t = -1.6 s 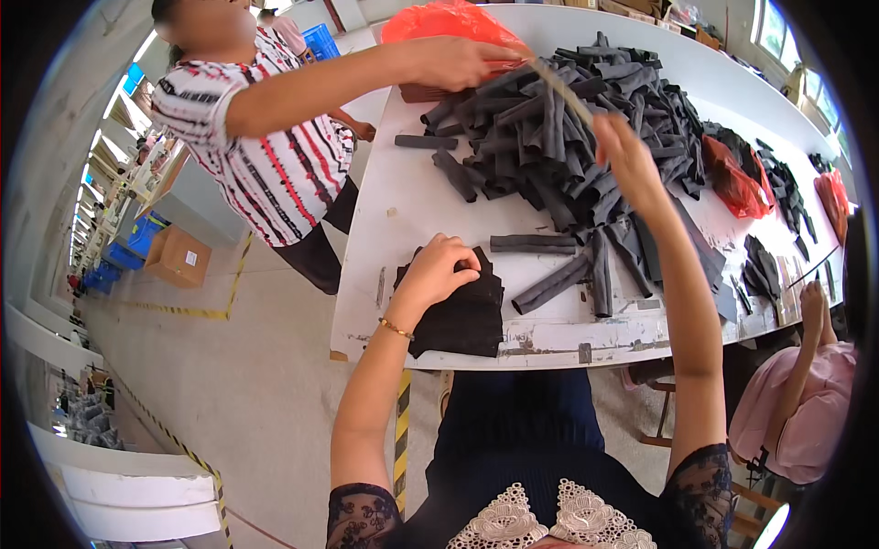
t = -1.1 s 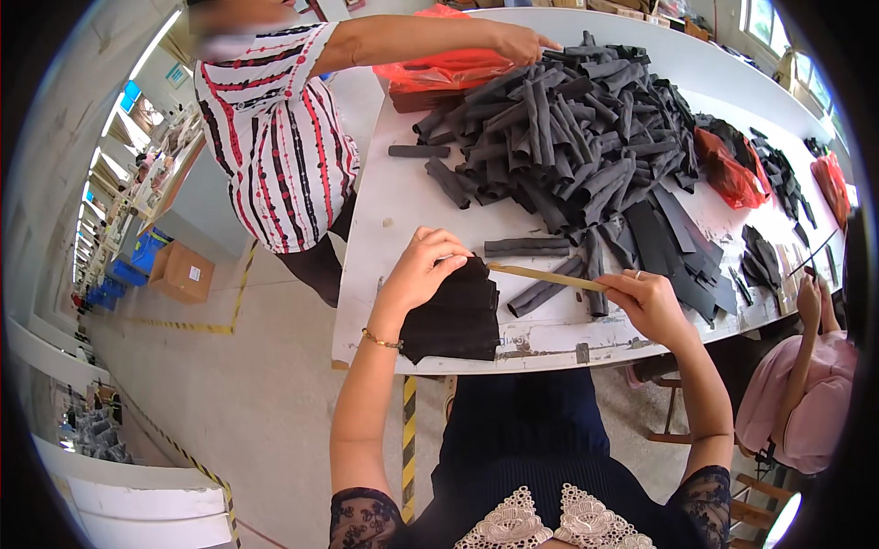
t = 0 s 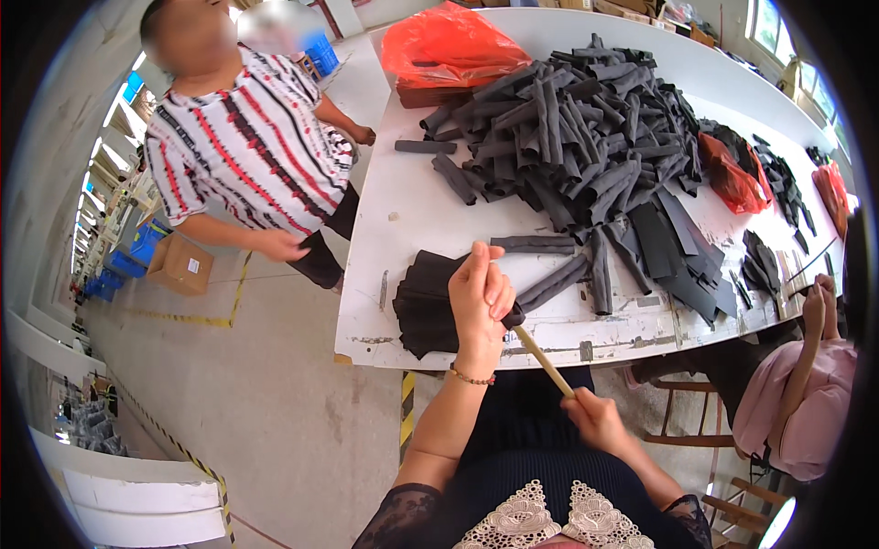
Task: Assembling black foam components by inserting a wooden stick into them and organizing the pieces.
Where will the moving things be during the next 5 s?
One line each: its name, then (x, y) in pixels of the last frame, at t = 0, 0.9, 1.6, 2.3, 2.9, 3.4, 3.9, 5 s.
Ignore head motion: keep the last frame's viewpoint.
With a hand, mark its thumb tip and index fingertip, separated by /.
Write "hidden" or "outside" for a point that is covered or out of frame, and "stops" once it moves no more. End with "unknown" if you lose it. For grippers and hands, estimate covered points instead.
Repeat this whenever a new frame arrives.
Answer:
wooden stick: (533, 349) (599, 134) (554, 195) (520, 174) (546, 283) (509, 289) (548, 401) (578, 210)
black foam sleeve: (504, 307) (544, 274) (519, 302) (575, 220) (486, 241) stops
black foam sleeve: hidden hidden hidden (475, 277) (513, 283) (512, 300) (493, 329) hidden
left hand: (470, 243)/(499, 257) (539, 336)/(543, 360) (492, 270)/(503, 268) (484, 271)/(482, 264) (512, 276)/(511, 269) (509, 282)/(527, 279) (426, 217)/(452, 221) (542, 286)/(546, 276)
right hand: (572, 400)/(578, 399) (557, 202)/(554, 217) (534, 276)/(531, 280) (586, 205)/(581, 197) (586, 294)/(581, 279) (557, 344)/(550, 323) (590, 422)/(589, 429) (594, 266)/(606, 264)

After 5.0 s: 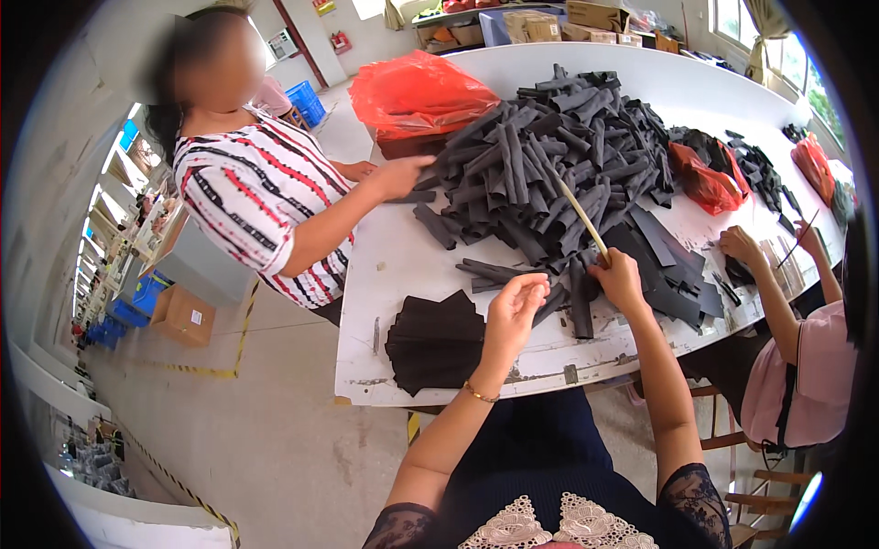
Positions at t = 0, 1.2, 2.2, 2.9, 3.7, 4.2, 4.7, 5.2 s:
wooden stick: (578, 210) (508, 193) (542, 162) (504, 152) (532, 293) (483, 292) (509, 336) (568, 299)
black foam sleeve: hidden (527, 310) (530, 293) (525, 230) (529, 220) stops
black foam sleeve: hidden hidden hidden (447, 295) (444, 284) (487, 296) (481, 305) hidden
left hand: (542, 286)/(546, 276) (532, 281)/(528, 277) (518, 268)/(510, 253) (455, 286)/(451, 274) (456, 292)/(453, 283) (476, 270)/(493, 266) (452, 247)/(470, 250) (447, 232)/(467, 227)
right hand: (593, 266)/(606, 264) (542, 259)/(547, 253) (540, 236)/(533, 251) (529, 203)/(545, 178) (592, 300)/(586, 288) (525, 335)/(519, 328) (546, 381)/(546, 374) (591, 351)/(594, 363)

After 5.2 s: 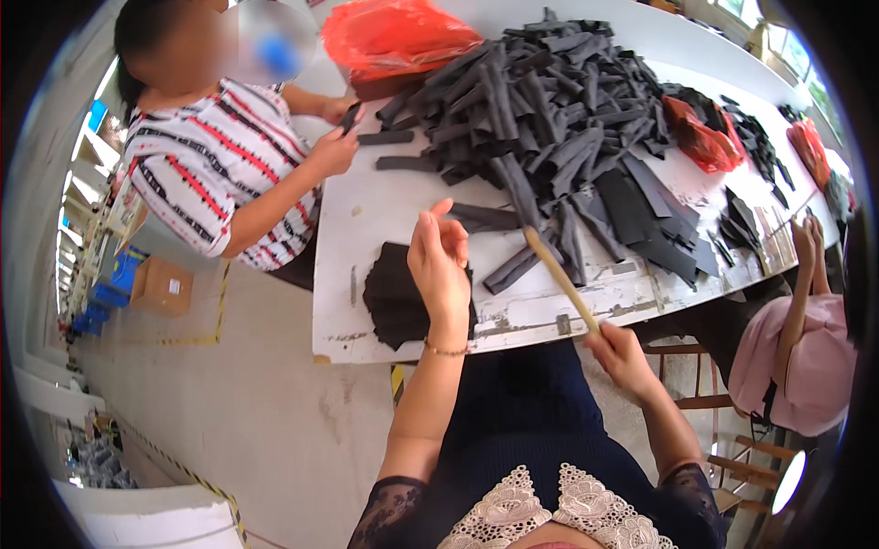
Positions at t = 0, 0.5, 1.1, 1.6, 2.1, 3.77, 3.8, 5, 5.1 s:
wooden stick: (563, 281) (571, 152) (594, 172) (555, 118) (495, 202) (510, 115) (516, 116) (518, 289) (518, 289)
black foam sleeve: hidden hidden (552, 261) (559, 265) (514, 296) (481, 214) stops
black foam sleeve: hidden hidden hidden hidden hidden (394, 281) (394, 281) (433, 281) (432, 281)
left hand: (428, 215)/(451, 208) (538, 255)/(529, 228) (570, 259)/(565, 266) (515, 268)/(510, 260) (521, 260)/(522, 252) (599, 450)/(627, 456) (590, 483)/(616, 503) (434, 282)/(429, 280) (437, 282)/(431, 280)
right hand: (586, 339)/(589, 350) (581, 215)/(591, 216) (566, 244)/(571, 246) (563, 213)/(563, 222) (543, 250)/(546, 237) (545, 174)/(548, 157) (549, 176)/(552, 159) (584, 302)/(576, 289) (583, 302)/(575, 290)

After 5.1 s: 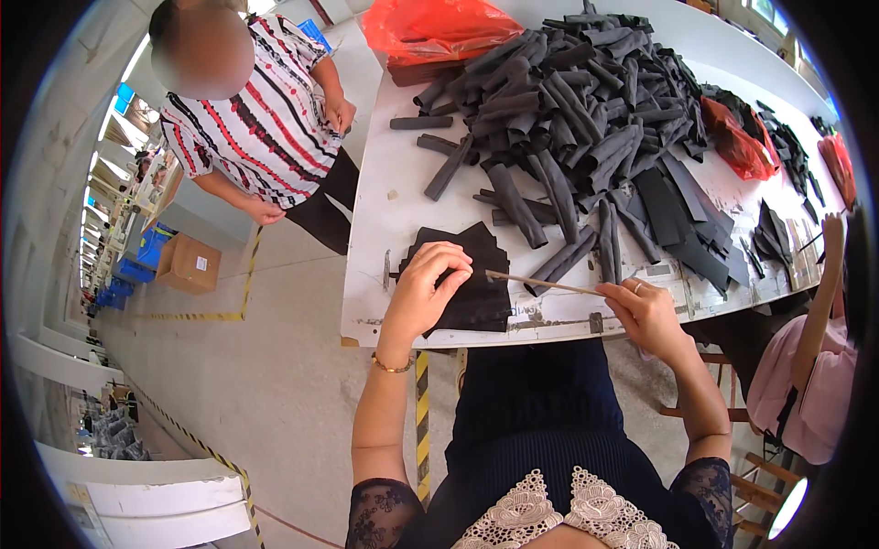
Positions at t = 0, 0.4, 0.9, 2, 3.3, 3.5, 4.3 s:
wooden stick: (549, 284) (556, 283) (511, 265) (524, 290) (620, 197) (538, 200) (602, 120)
black foam sleeve: (464, 272) (469, 269) (489, 269) (515, 294) (477, 258) (500, 263) (564, 245)
left hand: (469, 273)/(463, 271) (471, 267)/(466, 265) (561, 307)/(557, 301) (493, 278)/(512, 267) (461, 224)/(459, 207) (484, 230)/(479, 214) (566, 258)/(547, 265)
right hand: (614, 302)/(607, 289) (624, 300)/(617, 288) (574, 310)/(564, 275) (546, 347)/(551, 321) (612, 297)/(612, 290) (536, 286)/(545, 274) (577, 229)/(582, 236)

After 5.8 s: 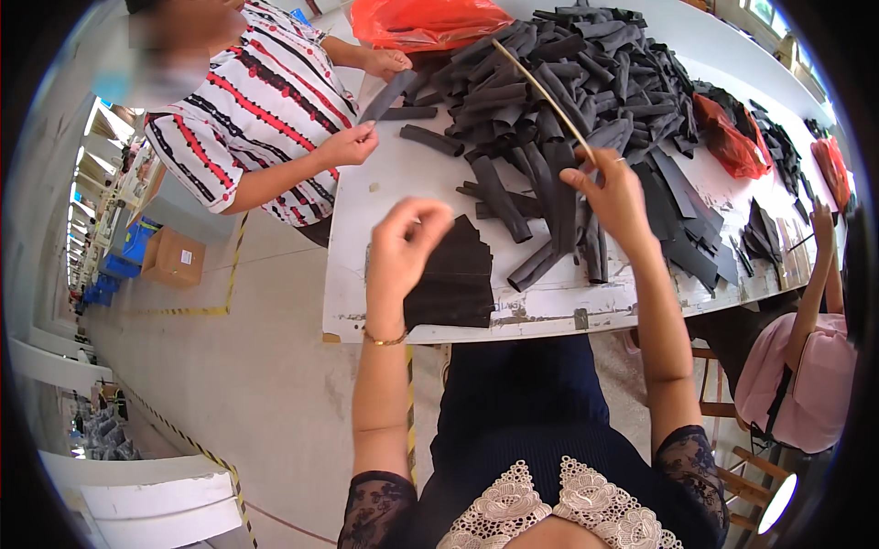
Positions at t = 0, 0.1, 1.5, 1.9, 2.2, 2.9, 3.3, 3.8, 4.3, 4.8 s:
wooden stick: (549, 99) (546, 110) (482, 269) (548, 341) (608, 275) (713, 100) (589, 101) (580, 161) (527, 134) (566, 131)
black foam sleeve: (453, 258) (453, 258) (480, 278) (482, 268) (500, 252) (595, 175) (569, 258) (557, 278) (539, 278) (528, 262)
left hand: (448, 218)/(445, 217) (465, 249)/(462, 237) (462, 252)/(482, 246) (430, 196)/(458, 200) (434, 193)/(460, 191) (593, 339)/(582, 358) (565, 245)/(555, 234) (552, 247)/(549, 239) (552, 265)/(531, 264) (507, 233)/(516, 244)
right hand: (569, 167)/(584, 159) (586, 163)/(600, 150) (531, 325)/(527, 301) (588, 388)/(588, 391) (552, 315)/(569, 292) (644, 139)/(629, 146) (572, 205)/(565, 207) (559, 252)/(555, 249) (566, 224)/(570, 223) (561, 234)/(562, 237)

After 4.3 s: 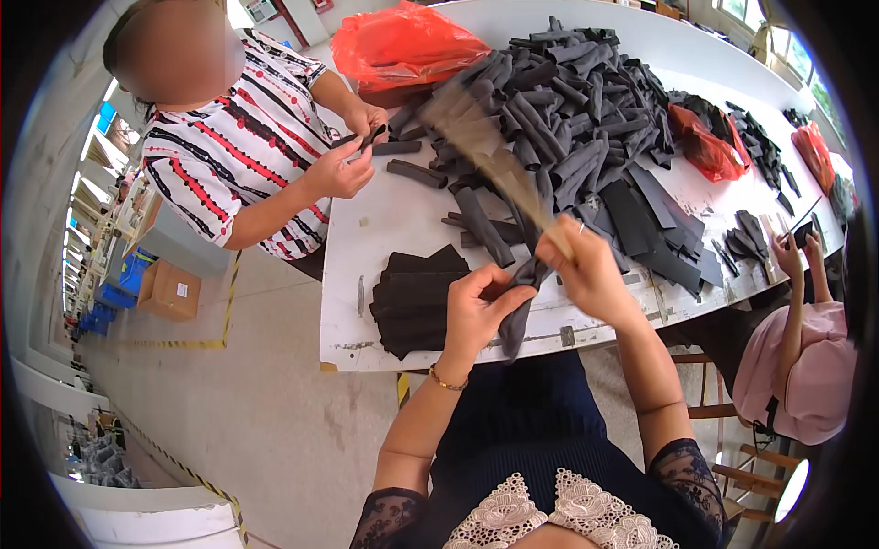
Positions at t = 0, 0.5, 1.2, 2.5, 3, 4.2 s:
wooden stick: (501, 172) (537, 166) (598, 104) (542, 281) (463, 270) (540, 376)
black foam sleeve: (519, 305) (508, 290) (545, 222) (569, 252) stops
black foam sleeve: (416, 287) (416, 287) (416, 287) (443, 276) (451, 275) (457, 310)
left hand: (532, 291)/(512, 291) (487, 266)/(497, 274) (543, 345)/(549, 352) (461, 280)/(455, 276) (540, 306)/(529, 287) (427, 239)/(449, 245)
right hand: (540, 253)/(545, 251) (536, 263)/(538, 265) (565, 162)/(562, 167) (612, 295)/(604, 279) (540, 316)/(531, 307) (583, 419)/(583, 424)

